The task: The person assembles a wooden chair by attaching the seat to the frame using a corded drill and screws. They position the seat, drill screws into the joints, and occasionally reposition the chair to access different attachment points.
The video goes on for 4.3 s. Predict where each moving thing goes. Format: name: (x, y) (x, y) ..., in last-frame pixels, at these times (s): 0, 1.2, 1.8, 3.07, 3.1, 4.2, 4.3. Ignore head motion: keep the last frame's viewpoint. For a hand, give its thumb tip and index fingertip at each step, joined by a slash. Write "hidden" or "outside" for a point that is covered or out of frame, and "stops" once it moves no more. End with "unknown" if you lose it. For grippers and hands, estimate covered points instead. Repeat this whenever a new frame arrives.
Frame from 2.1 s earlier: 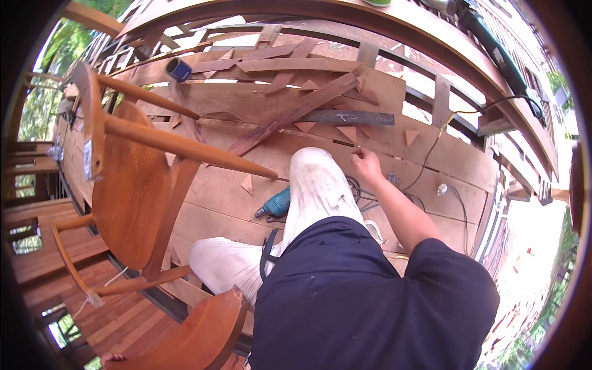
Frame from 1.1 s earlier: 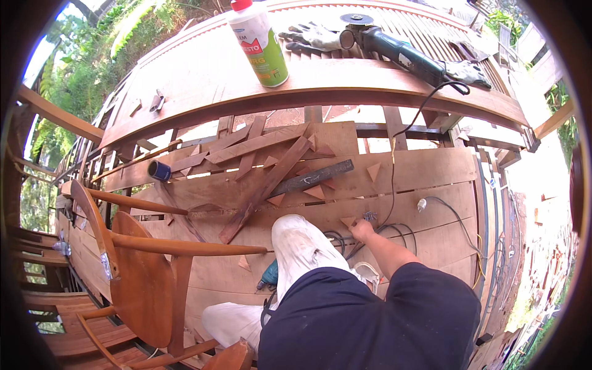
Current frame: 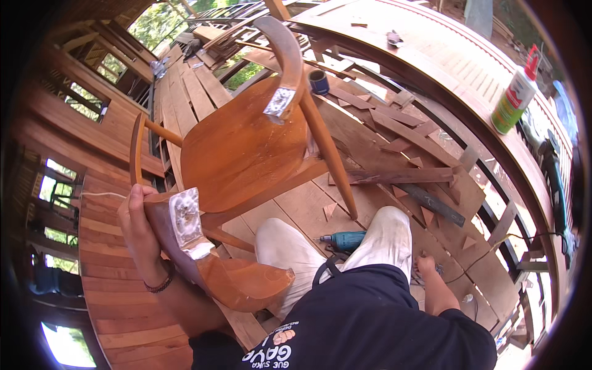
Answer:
curved wooden chair backrest: (211, 259) (199, 269) (203, 268) (197, 274) (197, 275) (197, 270) (198, 270)
left hand: (129, 187)/(152, 199) (122, 211)/(147, 222) (125, 213)/(149, 223) (118, 220)/(143, 228) (118, 220)/(143, 228) (120, 217)/(146, 224) (121, 217)/(146, 224)
right hand: (417, 258)/(415, 260) (298, 79)/(295, 77) (304, 82)/(303, 81) (303, 74)/(296, 80) (302, 74)/(296, 80) (295, 85)/(298, 80) (295, 86)/(297, 82)

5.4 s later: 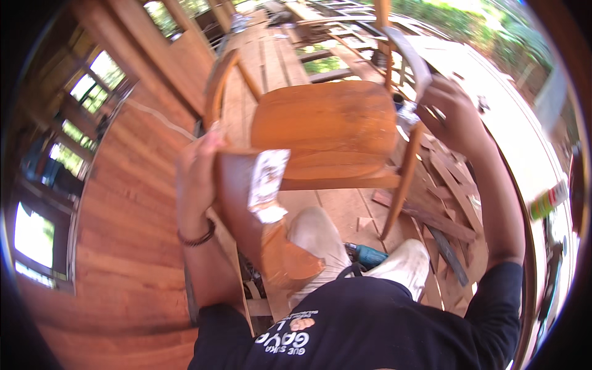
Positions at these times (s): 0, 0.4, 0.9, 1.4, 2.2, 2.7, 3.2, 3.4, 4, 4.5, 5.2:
curved wooden chair backrest: (259, 213) (261, 183) (298, 155) (314, 124) (309, 126) stops
left hand: (209, 133)/(220, 154) (235, 102)/(236, 132) (280, 111)/(270, 102) (300, 179)/(284, 151) (322, 195)/(317, 173) (372, 170)/(368, 143) (363, 161)/(360, 137) (361, 154)/(356, 130) (365, 152)/(359, 129) (378, 176)/(371, 147) (379, 169)/(372, 148)
right hand: (419, 118)/(425, 117) (289, 282)/(287, 245) (308, 183)/(309, 169) (303, 134)/(312, 136) (362, 212)/(366, 218) (429, 312)/(426, 317) (394, 306)/(403, 300) (362, 269)/(371, 250) (404, 329)/(401, 336) (446, 335)/(446, 335) (455, 129)/(449, 124)

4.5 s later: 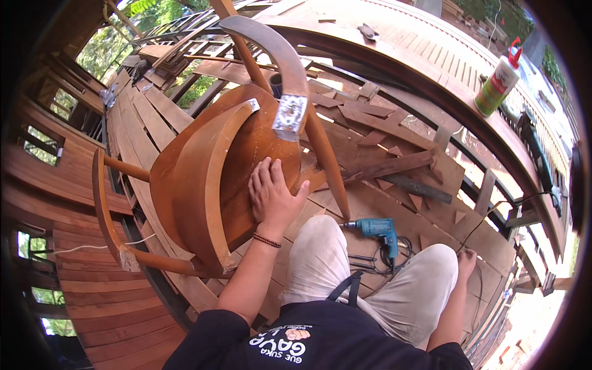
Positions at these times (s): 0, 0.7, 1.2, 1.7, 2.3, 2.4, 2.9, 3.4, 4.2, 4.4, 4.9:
thin metal drill bit: hidden (352, 112) (313, 110) (311, 113) (309, 106) (310, 107) (308, 109) (312, 107) (312, 106) (313, 106) (354, 70)
left hand: (301, 183)/(277, 160) (298, 178)/(278, 162) (268, 142)/(313, 125) (263, 139)/(308, 120) unknown
right hand: (463, 253)/(464, 252) (358, 105)/(347, 101) (308, 97)/(309, 92) (302, 100)/(305, 96) (303, 92)/(304, 87) (303, 91)/(305, 87) (301, 90)/(299, 90) (304, 92)/(304, 91) (303, 93)/(301, 93) (305, 92)/(302, 95) (359, 54)/(350, 58)

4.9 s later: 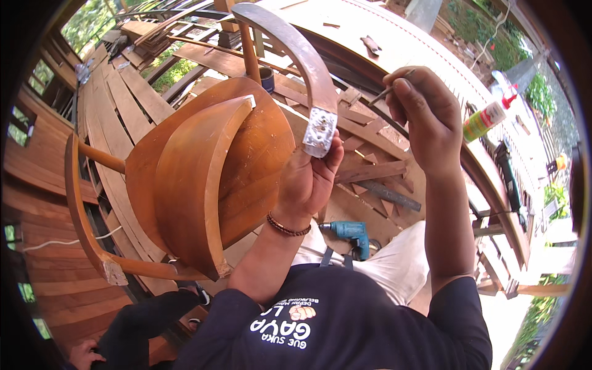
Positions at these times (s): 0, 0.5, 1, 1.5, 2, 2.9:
thin metal drill bit: (382, 94) (420, 222) hidden hidden hidden (383, 237)
small metal screws: hidden (333, 192) hidden hidden hidden (377, 231)
left hand: (304, 136)/(322, 126) (319, 175)/(343, 161) (351, 223)/(357, 217) (354, 213)/(358, 212) (374, 230)/(382, 228) (338, 228)/(339, 217)
right hand: (399, 87)/(388, 86) (433, 222)/(429, 216) (437, 265)/(437, 258) (384, 250)/(386, 243) (379, 250)/(383, 242) (369, 263)/(372, 261)

